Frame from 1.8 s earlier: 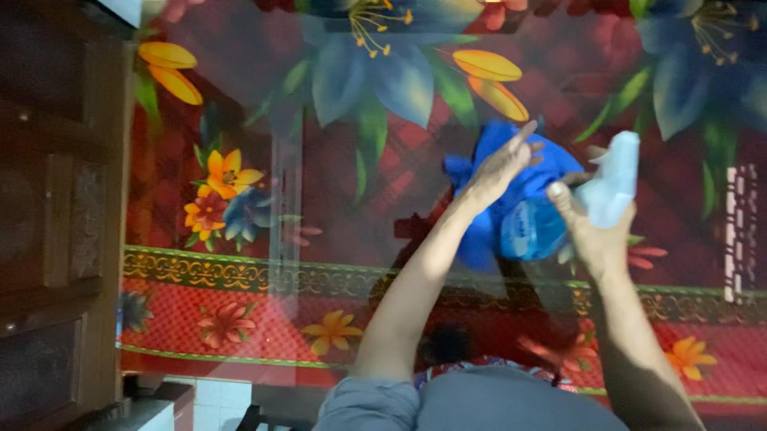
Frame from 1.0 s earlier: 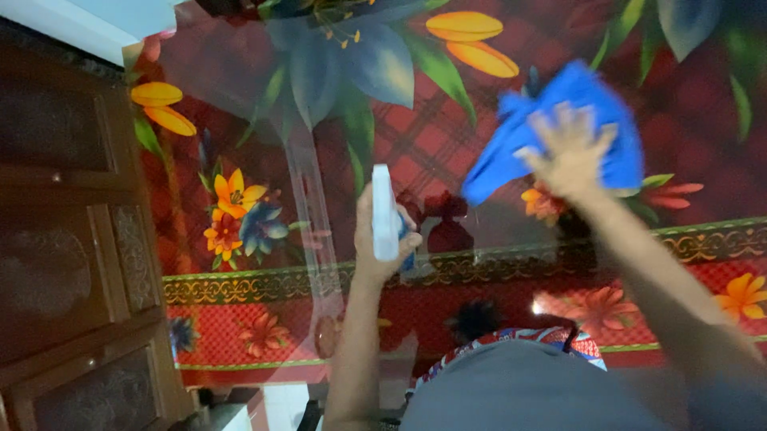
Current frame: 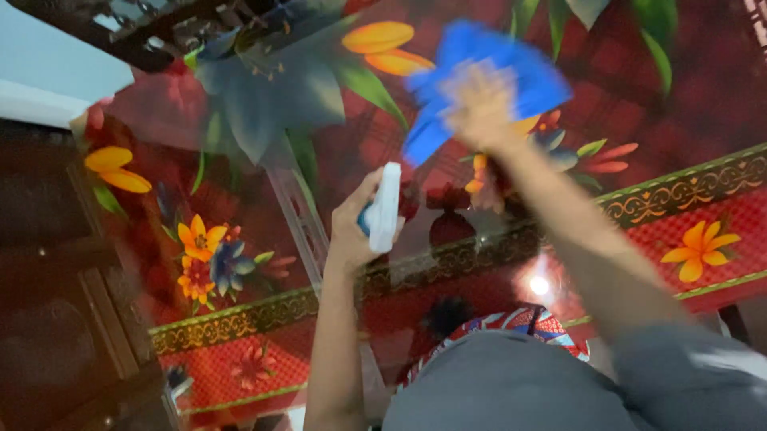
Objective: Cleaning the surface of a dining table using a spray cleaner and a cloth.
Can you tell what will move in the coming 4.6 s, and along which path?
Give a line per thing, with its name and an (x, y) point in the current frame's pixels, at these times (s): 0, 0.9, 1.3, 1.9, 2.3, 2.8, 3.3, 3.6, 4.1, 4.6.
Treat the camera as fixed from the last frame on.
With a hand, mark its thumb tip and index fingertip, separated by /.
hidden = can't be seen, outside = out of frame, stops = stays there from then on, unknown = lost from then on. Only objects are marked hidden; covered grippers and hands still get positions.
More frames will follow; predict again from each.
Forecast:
blue spray bottle with white trigger: (378, 218) (398, 240) (396, 233) (406, 236) (401, 231) (388, 233) (380, 227) (378, 230) stops
blue cleaning cloth: (482, 84) (471, 169) (515, 121) (654, 138) (500, 237) (630, 134) (636, 58) (574, 55) (528, 144) (666, 88)
left hand: (401, 222)/(381, 173) (432, 231)/(411, 189) (425, 221)/(407, 187) (433, 223)/(429, 192) (432, 217)/(413, 186) (414, 221)/(398, 186) (407, 211)/(390, 177) (403, 213)/(392, 183) (400, 217)/(385, 188) (398, 216)/(386, 187)
right hand: (444, 111)/(440, 83) (435, 186)/(438, 160) (468, 140)/(480, 102) (623, 133)/(645, 105) (478, 261)/(466, 237) (581, 153)/(593, 118) (616, 34)/(648, 15) (532, 43)/(557, 16) (497, 176)/(496, 142) (692, 88)/(674, 78)

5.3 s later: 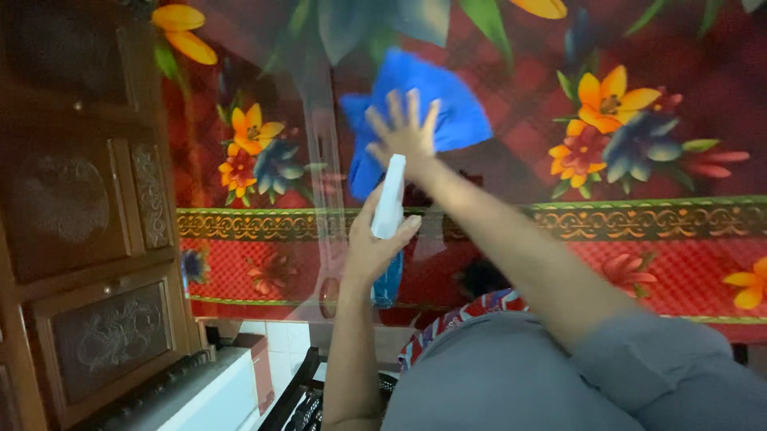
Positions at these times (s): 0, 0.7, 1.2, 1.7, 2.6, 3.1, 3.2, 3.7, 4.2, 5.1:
blue spray bottle with white trigger: (387, 237) (400, 222) (403, 239) (415, 239) (440, 223) (450, 237) (453, 238) (436, 226) (438, 241) (453, 249)
blue cleaning cloth: (410, 115) outside (549, 96) (508, 145) (579, 116) (524, 177) (619, 175) (744, 182) (463, 208) (518, 198)
left hand: (415, 225)/(392, 184) (430, 212)/(411, 165) (436, 229)/(415, 187) (456, 226)/(432, 182) (473, 225)/(462, 177) (497, 245)/(481, 194) (494, 247)/(482, 194) (471, 227)/(463, 178) (474, 249)/(469, 197) (493, 267)/(491, 214)
right hand: (369, 146)/(371, 108) (737, 113)/outside (513, 91)/(542, 64) (467, 173)/(469, 137) (537, 108)/(575, 85) (472, 205)/(478, 170) (558, 184)/(583, 148) (731, 143)/outside (421, 239)/(424, 208) (496, 209)/(507, 182)

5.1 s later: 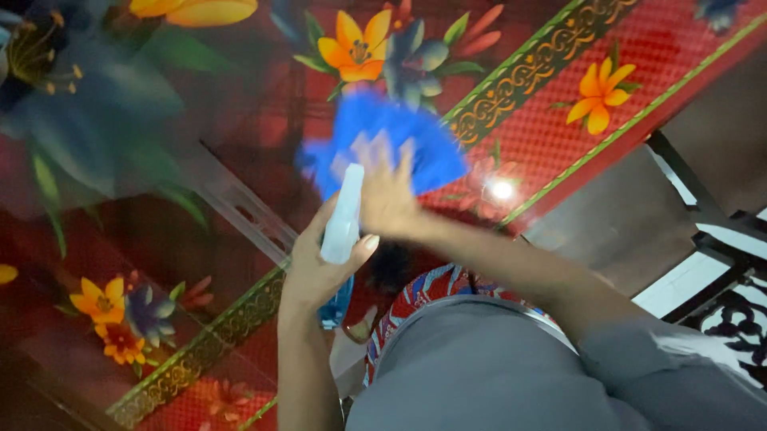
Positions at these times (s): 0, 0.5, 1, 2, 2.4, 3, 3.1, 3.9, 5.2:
blue spray bottle with white trigger: (338, 256) (318, 252) (321, 265) (422, 204) (425, 191) (428, 189) (429, 189) (401, 174) (386, 192)
blue cleaning cloth: (383, 146) (544, 149) (405, 210) outside (413, 107) outside outside outside outside
left hand: (379, 243)/(350, 195) (362, 250)/(347, 198) (365, 261)/(361, 212) (456, 180)/(411, 145) (458, 159)/(407, 134) (464, 139)/(404, 123) (464, 138)/(404, 122) (423, 144)/(377, 115) (399, 162)/(356, 137)
right hand: (378, 169)/(361, 144) (498, 167)/(518, 126) (370, 238)/(369, 206) outside (401, 153)/(383, 132) outside outside outside outside

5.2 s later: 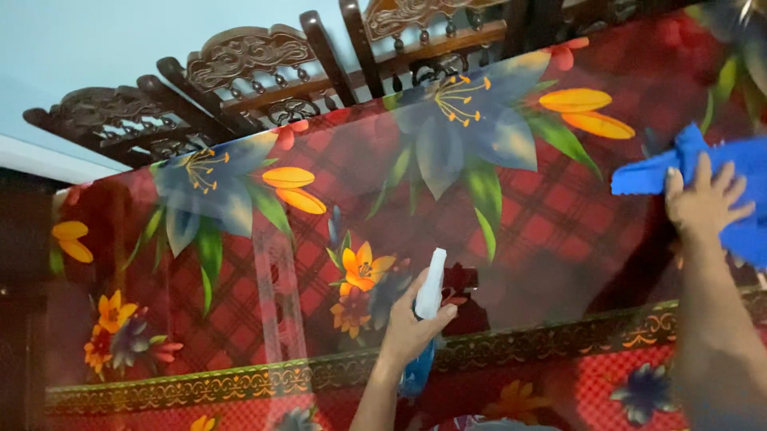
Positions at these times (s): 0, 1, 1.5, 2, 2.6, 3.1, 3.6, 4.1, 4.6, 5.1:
blue spray bottle with white trigger: (424, 323) (404, 322) (401, 328) (410, 333) (406, 324) (400, 332) (402, 340) (398, 328) (396, 335) (400, 307)
blue cleaning cloth: (712, 186) (397, 111) (654, 123) (532, 236) (426, 121) (565, 144) (482, 251) (484, 115) (542, 257) (431, 148)
left hand: (450, 313)/(435, 273) (425, 319)/(411, 288) (426, 316)/(413, 280) (439, 326)/(427, 283) (427, 317)/(415, 282) (422, 319)/(410, 280) (428, 332)/(414, 290) (422, 314)/(410, 280) (422, 325)/(408, 285) (424, 301)/(409, 270)
right hand: (669, 169)/(704, 154) (363, 139)/(364, 110) (607, 123)/(638, 100) (488, 245)/(507, 217) (386, 147)/(391, 117) (516, 152)/(540, 123) (439, 280)/(446, 243) (438, 139)/(452, 109) (492, 264)/(509, 233) (398, 178)/(397, 146)

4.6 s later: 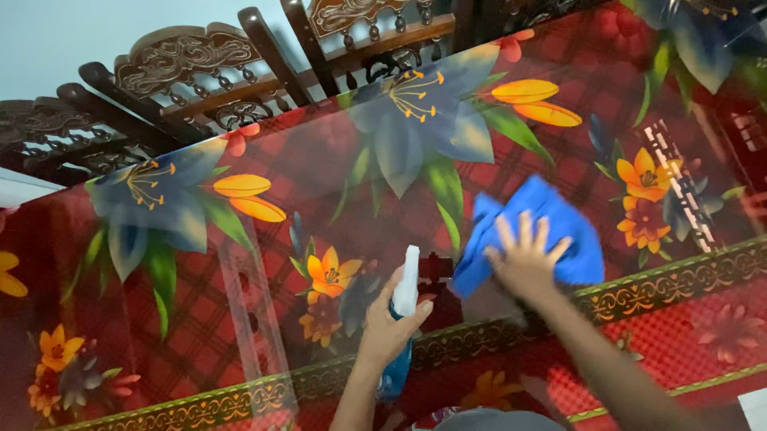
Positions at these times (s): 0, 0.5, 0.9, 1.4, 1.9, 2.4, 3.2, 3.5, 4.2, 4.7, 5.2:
blue spray bottle with white trigger: (400, 321) (402, 292) (398, 290) (420, 271) (442, 244) (438, 251) (445, 242) (437, 233) (448, 257) (461, 241) (446, 261)
blue cleaning cloth: (532, 237) (419, 137) (544, 68) (533, 253) (462, 139) (583, 133) (502, 160) (516, 98) (507, 292) (550, 115) (534, 201)
left hand: (426, 308)/(408, 270) (426, 284)/(407, 257) (423, 279)/(408, 251) (456, 271)/(430, 223) (475, 251)/(462, 201) (463, 263)/(456, 211) (471, 260)/(462, 202) (466, 252)/(457, 200) (482, 275)/(486, 221) (487, 261)/(494, 213) (474, 279)/(477, 227)
right hand: (485, 248)/(499, 216) (388, 168)/(385, 137) (502, 74)/(522, 51) (492, 262)/(502, 229) (423, 165)/(429, 135) (535, 139)/(559, 114) (462, 195)/(461, 164) (474, 114)/(490, 85) (469, 326)/(470, 286) (505, 129)/(525, 100) (484, 221)/(498, 191)

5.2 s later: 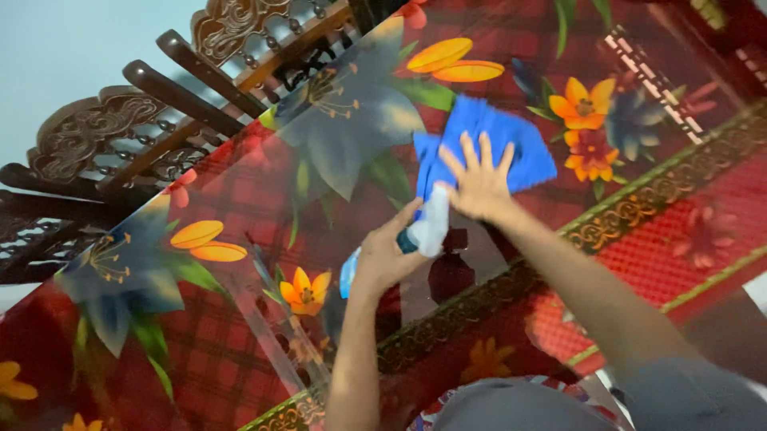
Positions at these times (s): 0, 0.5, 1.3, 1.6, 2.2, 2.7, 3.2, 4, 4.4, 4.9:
blue spray bottle with white trigger: (400, 244) (399, 244) (395, 242) (433, 259) (448, 286) (355, 288) (372, 281) (368, 279) (367, 276) (372, 268)
blue cleaning cloth: (482, 150) (525, 211) (516, 85) (528, 234) (649, 139) (435, 147) (508, 167) (554, 152) (480, 174) (628, 184)
left hand: (433, 253)/(420, 200) (435, 255)/(424, 202) (422, 247)/(415, 201) (464, 260)/(451, 220) (477, 293)/(462, 241) (378, 279)/(338, 240) (400, 283)/(365, 241) (394, 276)/(363, 229) (392, 270)/(372, 245) (395, 267)/(375, 229)
right hand: (440, 186)/(444, 151) (483, 246)/(483, 206) (472, 98)/(490, 70) (481, 250)/(492, 214) (593, 132)/(634, 107) (390, 172)/(404, 139) (462, 199)/(467, 158) (507, 183)/(517, 147) (480, 193)/(480, 168) (573, 189)/(594, 158)

